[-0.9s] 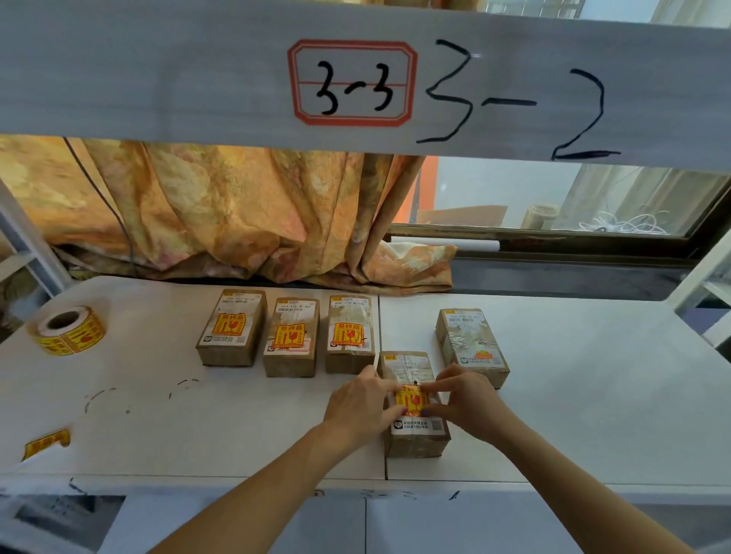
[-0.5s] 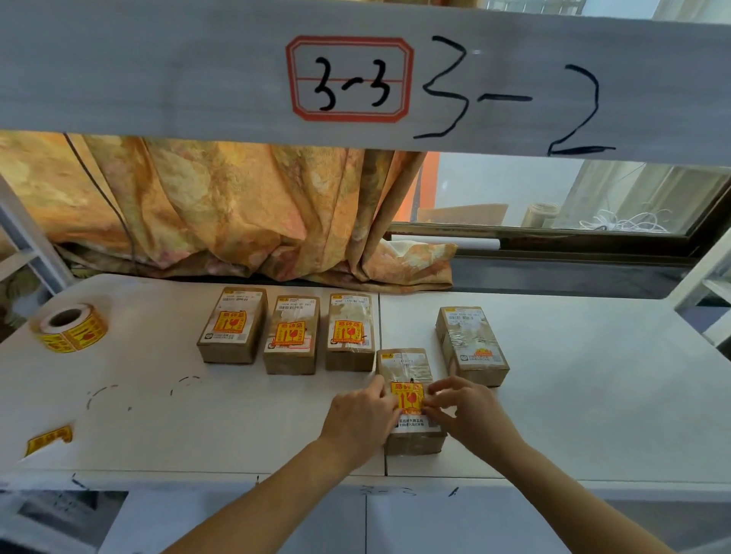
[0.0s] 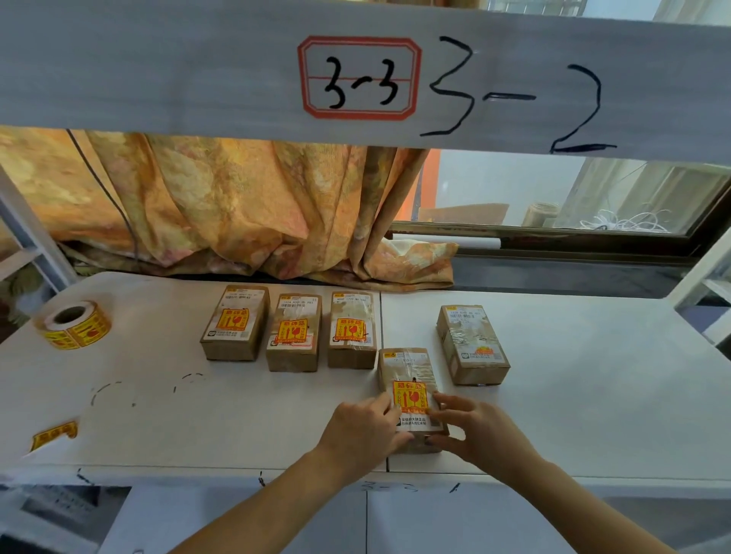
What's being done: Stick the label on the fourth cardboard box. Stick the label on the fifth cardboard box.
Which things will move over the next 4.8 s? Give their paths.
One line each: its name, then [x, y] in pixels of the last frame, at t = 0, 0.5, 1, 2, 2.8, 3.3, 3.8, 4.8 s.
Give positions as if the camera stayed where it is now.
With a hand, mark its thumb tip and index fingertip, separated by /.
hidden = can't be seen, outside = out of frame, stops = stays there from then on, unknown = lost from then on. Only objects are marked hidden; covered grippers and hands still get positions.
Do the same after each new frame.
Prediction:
small taped cardboard box: [411, 399] [413, 391] [409, 346] [409, 330] stops
small taped cardboard box: [472, 344] [472, 344] [472, 344] [472, 338] [469, 383] [473, 394] stops
yellow and red fragile label: [410, 396] [415, 390] [407, 344] [409, 328] stops
left hand: [412, 453]/[393, 424] [404, 450]/[399, 423] [397, 365]/[391, 355] [402, 349]/[394, 330] [410, 365]/[402, 353] [395, 379]/[381, 380] [261, 387]/[253, 391] [47, 442]/[46, 440]
right hand: [428, 446]/[425, 421] [430, 441]/[429, 417] [416, 367]/[415, 347] [423, 347]/[449, 308] [449, 406]/[478, 363] [433, 390]/[435, 397] [307, 388]/[310, 391] [149, 414]/[156, 417]

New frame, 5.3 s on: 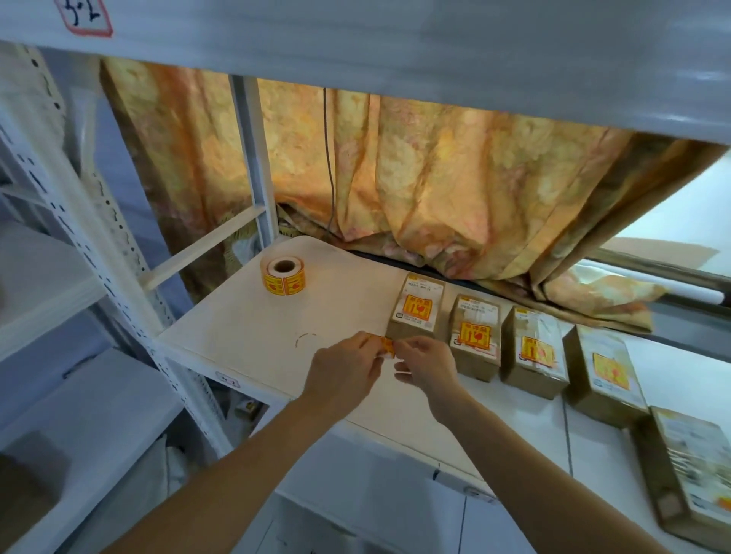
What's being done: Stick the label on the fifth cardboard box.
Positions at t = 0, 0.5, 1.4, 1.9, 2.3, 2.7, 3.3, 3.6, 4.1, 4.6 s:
yellow and red fragile label: [387, 346] [555, 386] [730, 470] [718, 478] [714, 479] stops
left hand: [381, 364]/[381, 357] [570, 395]/[561, 385] outside/[727, 446] [720, 473]/[717, 460] [721, 478]/[712, 459] [717, 484]/[702, 455] [725, 524]/[728, 507] [720, 517]/outside [723, 519]/[704, 496] [711, 489]/[703, 446]
right hand: [394, 340]/[393, 348] [576, 399]/[569, 391] outside [715, 483]/[702, 466] [710, 484]/[699, 462] [723, 490]/[717, 467] [730, 502]/outside [727, 500]/outside outside outside/[718, 463]

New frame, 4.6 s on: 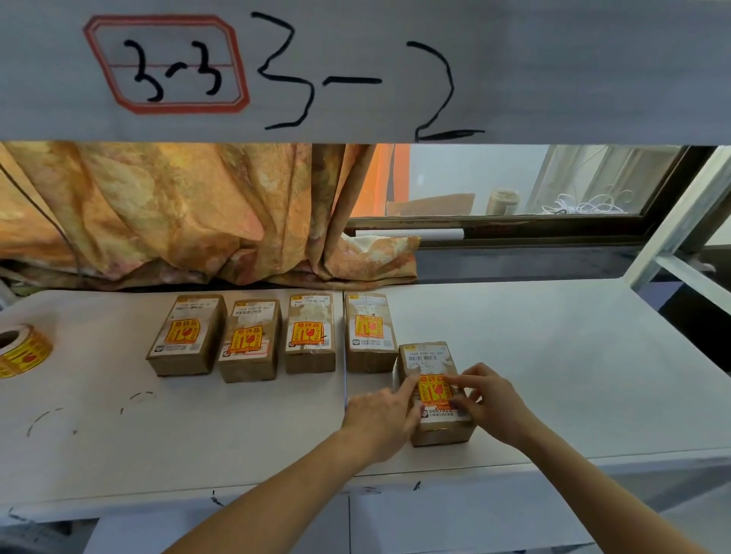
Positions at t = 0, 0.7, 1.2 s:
small taped cardboard box: [435, 393] [425, 353] [417, 331]
yellow and red fragile label: [434, 390] [425, 350] [418, 331]
left hand: [425, 399]/[422, 365] [400, 372]/[423, 341] [395, 359]/[413, 326]
right hand: [450, 396]/[442, 372] [426, 381]/[431, 347] [422, 359]/[428, 333]

